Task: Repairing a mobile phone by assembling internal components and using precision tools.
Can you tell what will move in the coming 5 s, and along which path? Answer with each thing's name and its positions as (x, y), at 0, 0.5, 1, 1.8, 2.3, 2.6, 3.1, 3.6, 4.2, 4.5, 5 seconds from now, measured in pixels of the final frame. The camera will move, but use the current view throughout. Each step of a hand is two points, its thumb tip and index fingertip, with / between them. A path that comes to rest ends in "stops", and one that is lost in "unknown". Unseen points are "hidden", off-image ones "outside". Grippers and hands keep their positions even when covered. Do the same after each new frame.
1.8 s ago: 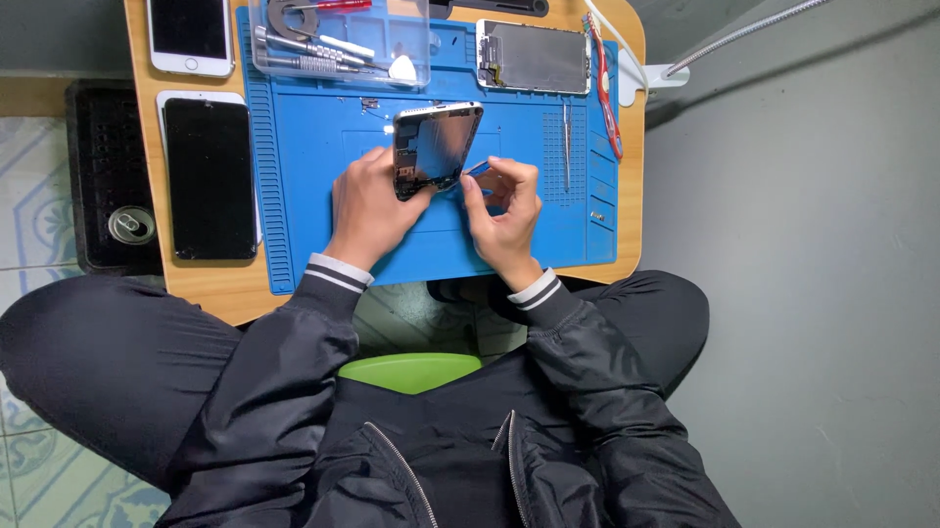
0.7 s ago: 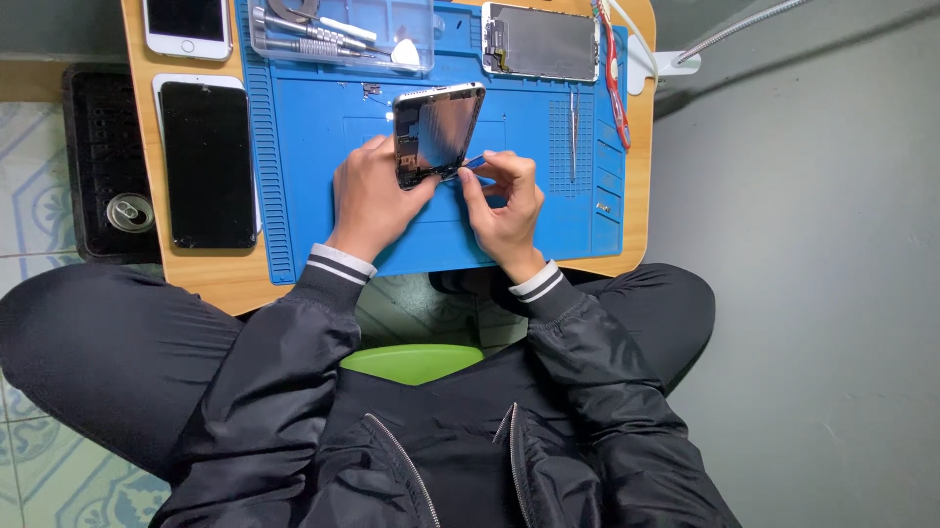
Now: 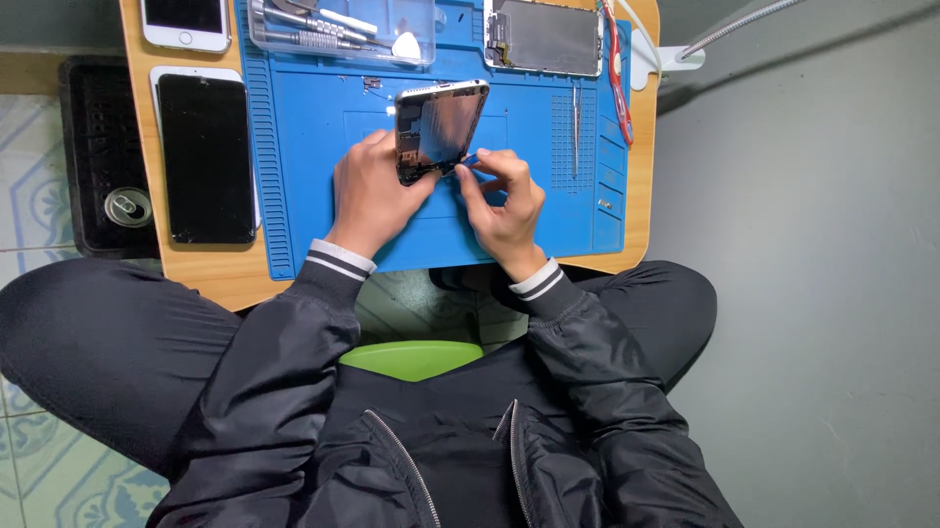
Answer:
right hand: (463, 167)/(480, 155) (450, 160)/(450, 152) (455, 161)/(445, 152) (454, 159)/(450, 157) (446, 161)/(449, 160) (455, 157)/(452, 154) (450, 159)/(452, 153) (445, 164)/(448, 161) (447, 164)/(449, 161) (443, 171)/(451, 173) (447, 161)/(455, 161)

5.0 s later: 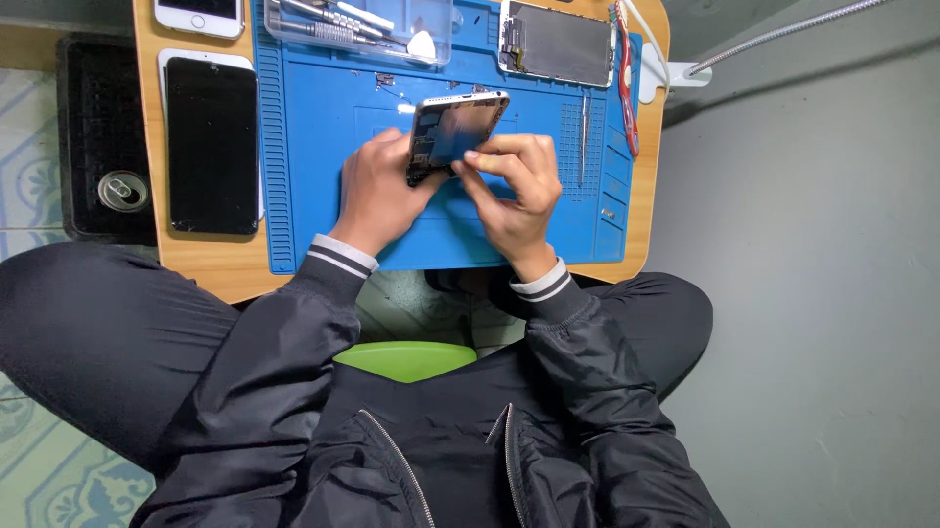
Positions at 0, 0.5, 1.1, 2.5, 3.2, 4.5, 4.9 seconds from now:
open phone chassis: (454, 135) (428, 106) (427, 104) (411, 103) (469, 142) (437, 216) (432, 215)
left hand: (438, 166)/(416, 175) (447, 167)/(424, 160) (456, 188)/(447, 157) (457, 183)/(437, 147) (417, 149)/(386, 109) (432, 195)/(416, 151) (422, 179)/(418, 166)
right hand: (458, 157)/(467, 157) (565, 146)/(561, 122) (489, 191)/(479, 191) (477, 190)/(479, 205) (542, 157)/(532, 161) (434, 145)/(433, 148) (430, 150)/(432, 156)

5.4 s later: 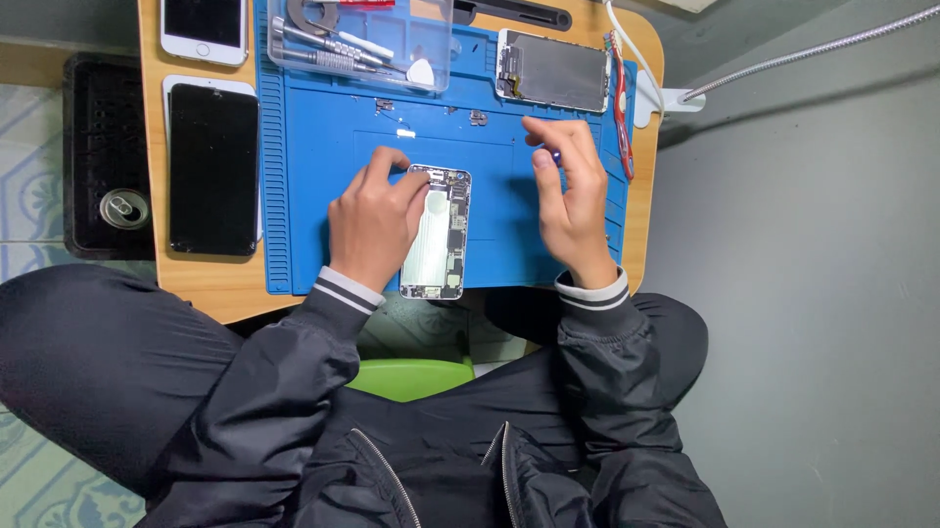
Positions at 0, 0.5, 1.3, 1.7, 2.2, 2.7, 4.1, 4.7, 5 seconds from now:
blue-handled screwdriver: (552, 155) (543, 181) (529, 160) (526, 155) (469, 82) outside (375, 12) stops
white-handled screwdriver: (361, 44) (361, 44) (361, 44) (361, 44) (361, 44) (361, 44) (544, 110) (512, 124) (507, 125)
left hand: (424, 184)/(424, 181) (425, 174)/(421, 174) (427, 175)/(420, 175) (428, 175)/(421, 174) (425, 178)/(422, 171) (441, 208)/(428, 176) (428, 279)/(447, 194) (473, 242)/(460, 164) (471, 235)/(453, 162)
right hand: (544, 148)/(521, 119) (549, 164)/(521, 164) (542, 164)/(530, 152) (531, 164)/(528, 145) (477, 85)/(468, 72) outside (533, 96)/(533, 93) (513, 112)/(503, 110) (505, 112)/(497, 110)

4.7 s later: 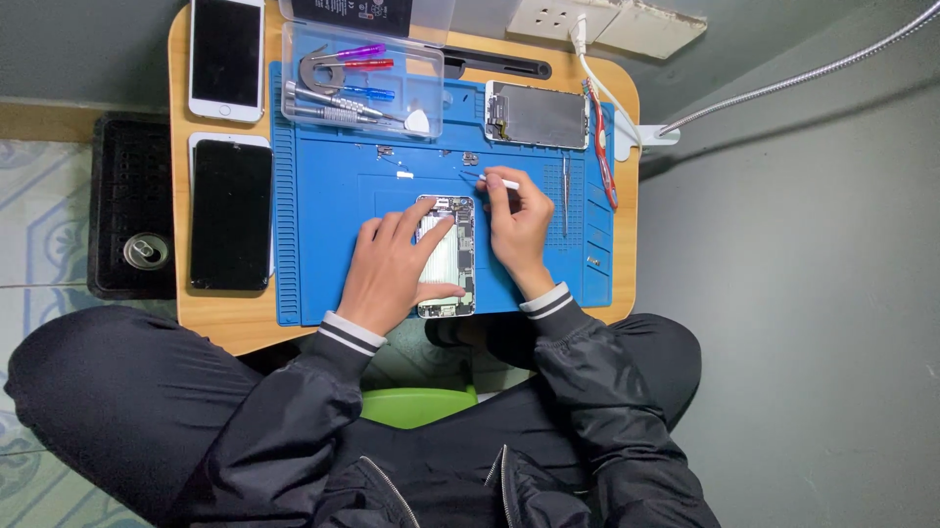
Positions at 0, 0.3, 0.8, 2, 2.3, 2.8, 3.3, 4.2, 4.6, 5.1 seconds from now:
white-handled screwdriver: (495, 180) (490, 182) (512, 204) (502, 229) (502, 232) (501, 232) (503, 230) (484, 192) (478, 193) (476, 193)
left hand: (463, 291)/(448, 222) (461, 284)/(442, 219) (453, 239)/(449, 216) (459, 243)/(462, 242) (460, 243)/(461, 243) (460, 242)/(462, 245) (461, 243)/(462, 240) (441, 235)/(445, 210) stops
right hand: (494, 174)/(485, 172) (487, 175)/(479, 173) (521, 196)/(504, 203) (510, 216)/(496, 228) (510, 218)/(497, 231) (508, 220)/(494, 232) (509, 217)/(496, 229) (471, 185)/(472, 198) (464, 189)/(467, 198) (462, 191)/(467, 198)

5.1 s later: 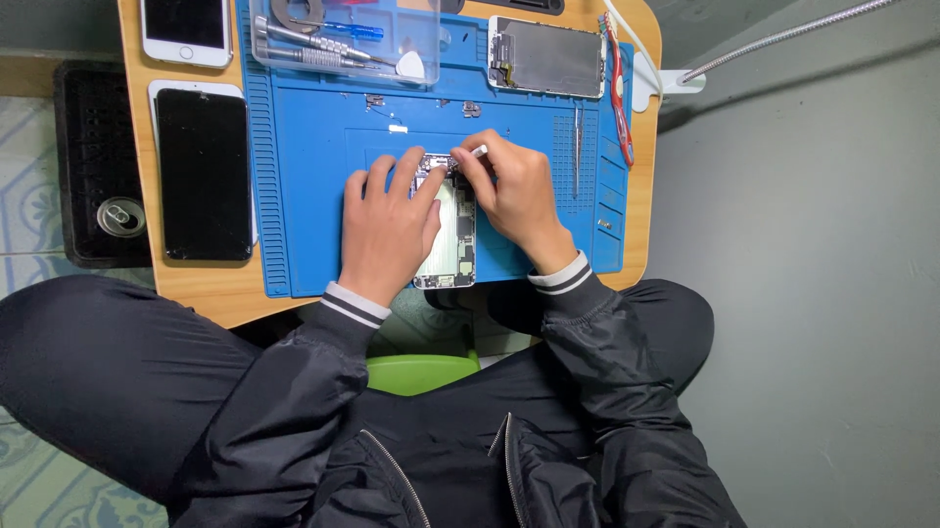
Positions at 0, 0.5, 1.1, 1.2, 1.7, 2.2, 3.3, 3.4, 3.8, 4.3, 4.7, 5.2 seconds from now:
white-handled screwdriver: (474, 154) (471, 155) (461, 150) (459, 151) (459, 154) (459, 154) (459, 152) (458, 152) (455, 153) (462, 157) (458, 157) (517, 157)
right hand: (458, 150)/(463, 159) (446, 147)/(453, 156) (464, 150)/(448, 115) (458, 148)/(446, 119) (458, 149)/(454, 130) (459, 157)/(451, 138) (459, 149)/(451, 133) (457, 149)/(448, 137) (459, 155)/(451, 145) (461, 151)/(457, 153) (458, 162)/(453, 149) (517, 152)/(541, 141)

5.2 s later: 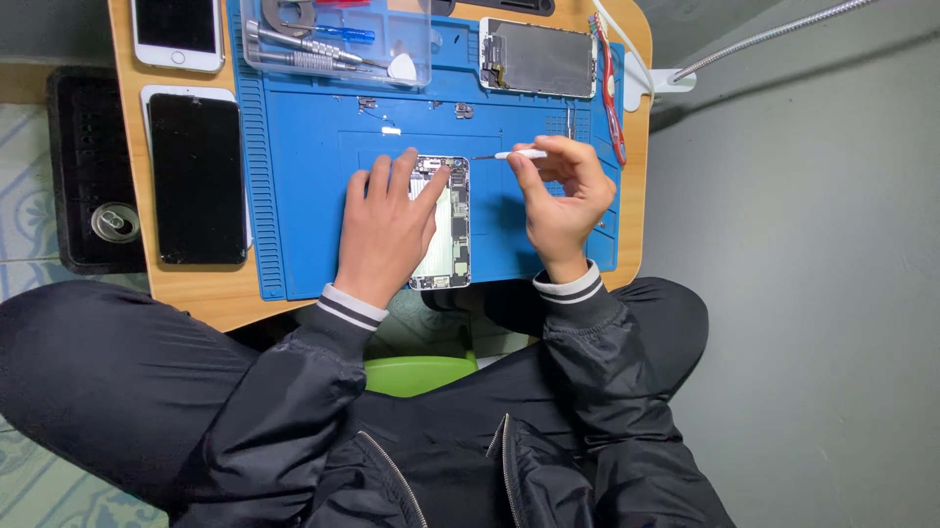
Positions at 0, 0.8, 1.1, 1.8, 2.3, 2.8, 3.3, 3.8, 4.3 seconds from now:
open phone chassis: (441, 223) (441, 223) (441, 223) (441, 223) (441, 223) (440, 219) (406, 214) (388, 206) (387, 215)
white-handled screwdriver: (513, 155) (523, 146) (519, 148) (379, 36) (342, 25) (361, 39) stops
metal tweezers: (570, 125) (570, 125) (570, 125) (570, 125) (570, 125) (570, 125) (570, 125) (604, 138) (389, 148)
left hand: (430, 203)/(443, 174) (412, 187)/(406, 166) (412, 187)/(417, 177) (416, 194)/(420, 167) (416, 200)/(419, 166) (421, 209)/(401, 180) (400, 192)/(411, 179) (435, 202)/(428, 182) (438, 251)/(438, 193)
right hand: (512, 150)/(536, 139) (527, 144)/(537, 146) (517, 148)/(530, 153) (392, 43)/(386, 40) (351, 28)/(347, 21) (527, 58)/(520, 58) (577, 130)/(590, 131) (579, 134)/(585, 135) (445, 140)/(436, 129)

